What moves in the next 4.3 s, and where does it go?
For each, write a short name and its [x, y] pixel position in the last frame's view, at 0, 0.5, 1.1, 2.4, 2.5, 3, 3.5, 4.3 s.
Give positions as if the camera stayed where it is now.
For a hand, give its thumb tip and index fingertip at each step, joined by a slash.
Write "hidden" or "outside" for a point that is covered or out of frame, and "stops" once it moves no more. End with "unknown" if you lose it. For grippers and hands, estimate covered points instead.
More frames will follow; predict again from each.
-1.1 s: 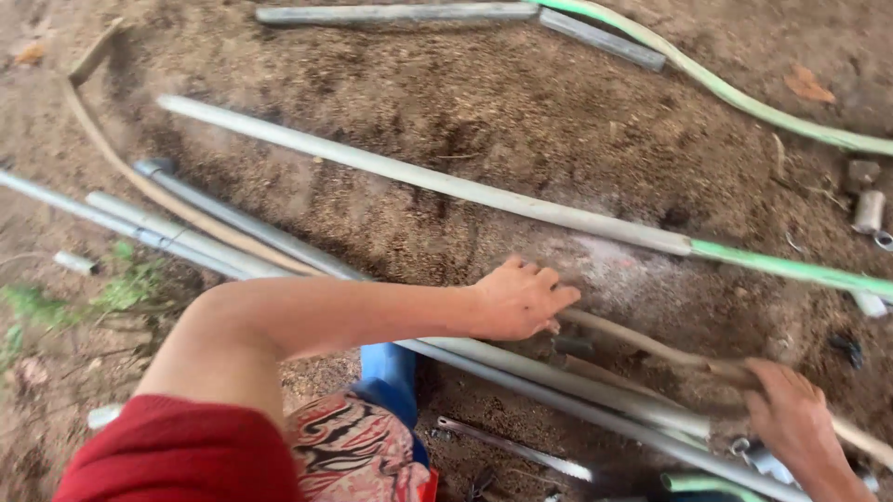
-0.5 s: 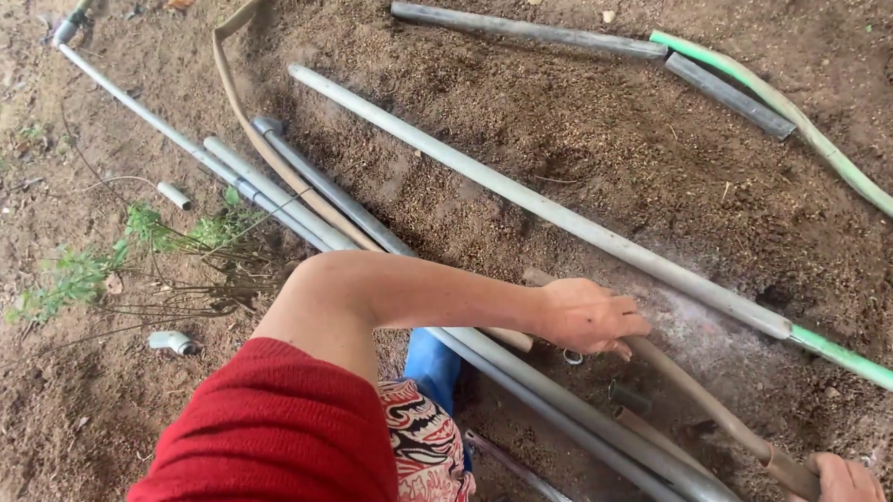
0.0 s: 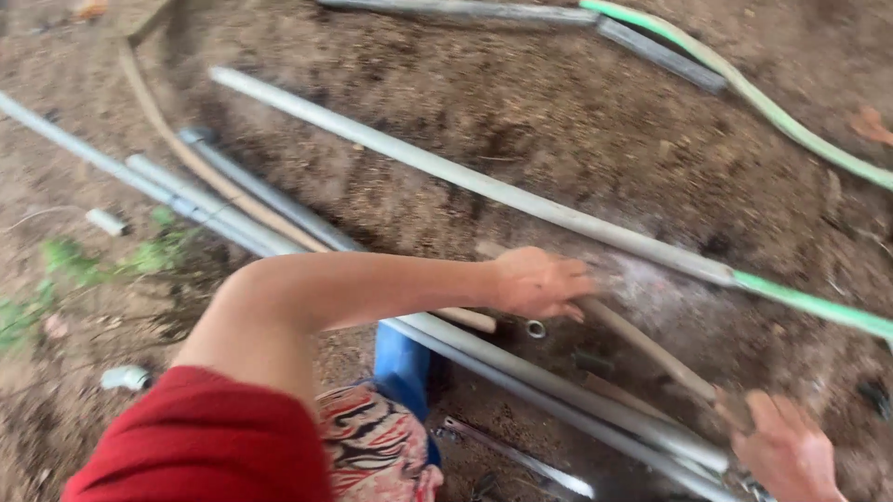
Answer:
bent beige pipe: [684, 375] [666, 375] [647, 399] stops
long joined grey, green and beige pipe: [837, 311] [837, 311] outside [793, 283] [775, 274] [751, 278] [764, 298] [787, 314]
left hand: [581, 319]/[609, 285] [574, 326]/[582, 298] [532, 218]/[544, 190] [531, 196]/[550, 162] [566, 215]/[589, 181] [563, 229]/[587, 202] [588, 248]/[609, 219] [537, 271]/[542, 264]
right hand: [723, 398]/[755, 420] [707, 407]/[734, 415] [831, 368]/[846, 342] [765, 282]/[765, 273] [752, 273]/[753, 265] [819, 325]/[812, 307] [844, 345]/[833, 335] outside

